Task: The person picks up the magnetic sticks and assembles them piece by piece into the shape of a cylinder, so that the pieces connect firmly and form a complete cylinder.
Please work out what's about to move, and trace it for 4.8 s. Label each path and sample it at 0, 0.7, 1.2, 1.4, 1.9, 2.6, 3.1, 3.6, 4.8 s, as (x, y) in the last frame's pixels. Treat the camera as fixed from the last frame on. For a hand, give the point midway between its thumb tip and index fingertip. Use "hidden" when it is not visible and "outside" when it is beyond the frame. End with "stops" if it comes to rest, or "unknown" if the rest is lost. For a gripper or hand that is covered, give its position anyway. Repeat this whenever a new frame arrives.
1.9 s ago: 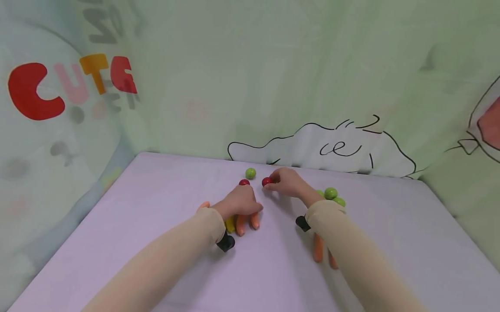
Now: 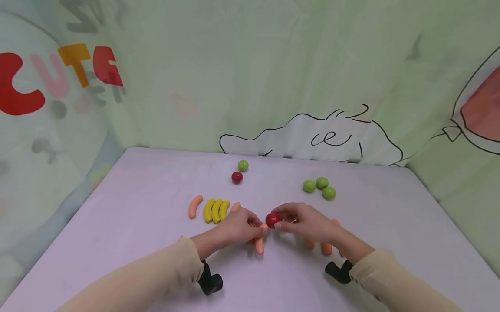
red magnetic ball: (273, 220) (262, 226) (262, 226) (262, 226) (262, 226) (259, 235) (263, 244) (263, 245) (268, 253)
curved peach magnetic stick: (259, 240) (261, 251) (264, 246) (265, 247) (272, 244) (276, 246) (282, 241) stops
left hand: (276, 233) (273, 243) (276, 240) (277, 241) (279, 241) (269, 237) (272, 249) (272, 250) (261, 215)
right hand: (284, 221) (282, 253) (278, 258) (278, 257) (290, 249) (298, 248) (298, 233) (291, 233) (291, 238)

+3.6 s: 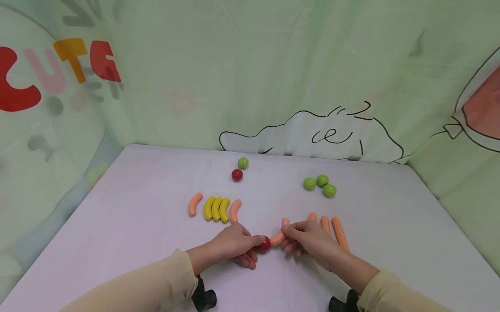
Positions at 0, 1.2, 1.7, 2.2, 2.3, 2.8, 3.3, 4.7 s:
red magnetic ball: (264, 244) (268, 251) (268, 251) (268, 251) (268, 251) (268, 251) (268, 251) (259, 253)
curved peach magnetic stick: (280, 235) (282, 237) (281, 236) (281, 236) (281, 237) (282, 237) (282, 238) (281, 252)
curved peach magnetic stick: (234, 211) (234, 211) (234, 211) (234, 214) (234, 214) (250, 235) (251, 242) (255, 231)
left hand: (273, 249) (261, 214) (253, 178) (249, 207) (248, 207) (258, 224) (259, 231) (266, 230)
right hand: (292, 232) (291, 236) (291, 236) (292, 235) (291, 235) (292, 236) (292, 237) (294, 246)

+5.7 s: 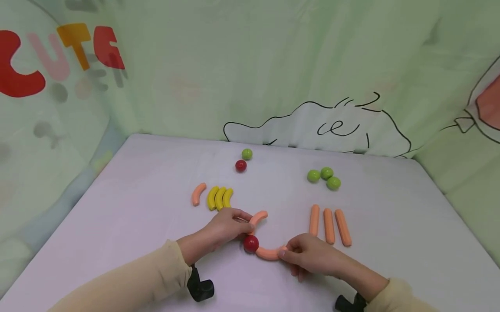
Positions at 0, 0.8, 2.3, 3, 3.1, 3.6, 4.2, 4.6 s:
red magnetic ball: (251, 244) (248, 249) (248, 249) (248, 249) (248, 249) (248, 249) (253, 252) (267, 260)
red magnetic ball: (241, 166) (241, 166) (240, 165) (250, 175) (254, 182) (272, 213) (268, 214) (258, 217)
curved peach magnetic stick: (272, 254) (270, 257) (270, 257) (270, 257) (270, 257) (270, 257) (275, 256) (285, 250)
curved peach magnetic stick: (255, 220) (251, 224) (251, 223) (252, 224) (251, 224) (252, 224) (253, 227) (253, 241)
right hand: (293, 258) (292, 232) (256, 170) (264, 178) (268, 184) (283, 216) (279, 217) (270, 215)

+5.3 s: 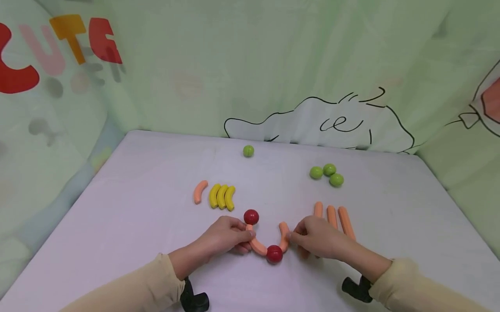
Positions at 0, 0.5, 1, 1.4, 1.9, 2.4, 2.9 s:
red magnetic ball: (274, 254) (278, 251) (284, 250) (285, 249) (284, 248) (265, 251) hidden
red magnetic ball: (251, 217) (248, 220) (248, 226) (248, 230) (248, 227) (246, 214) hidden
curved peach magnetic stick: (284, 237) (282, 230) (285, 226) (283, 225) (285, 224) (279, 236) hidden
curved peach magnetic stick: (255, 243) (256, 245) (262, 248) (263, 250) (261, 249) (248, 238) hidden
left hand: (265, 236) (267, 239) (270, 245) (270, 249) (270, 247) (261, 232) unknown
right hand: (301, 242) (294, 237) (297, 230) (294, 231) (296, 231) (289, 244) unknown

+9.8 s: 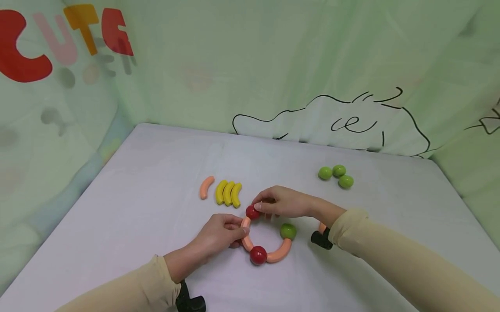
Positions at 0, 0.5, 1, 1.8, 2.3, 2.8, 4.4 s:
red magnetic ball: (259, 255) (257, 254) (258, 255) (259, 255) (258, 254) (258, 254) (290, 255)
red magnetic ball: (252, 211) (252, 212) (252, 212) (252, 212) (252, 212) (252, 212) (248, 245)
curved peach magnetic stick: (281, 253) (281, 253) (281, 253) (281, 253) (281, 253) (281, 253) (291, 232)
curved peach magnetic stick: (245, 234) (246, 234) (246, 234) (245, 234) (245, 234) (244, 234) (268, 262)
green magnetic ball: (288, 231) hidden hidden hidden (286, 229) (286, 229) (275, 216)
left hand: (260, 228) (260, 227) (260, 228) (259, 229) (258, 228) (257, 228) (267, 260)
right hand: (267, 209) (272, 247) (269, 257) (271, 254) (300, 225) (303, 228) (301, 231)

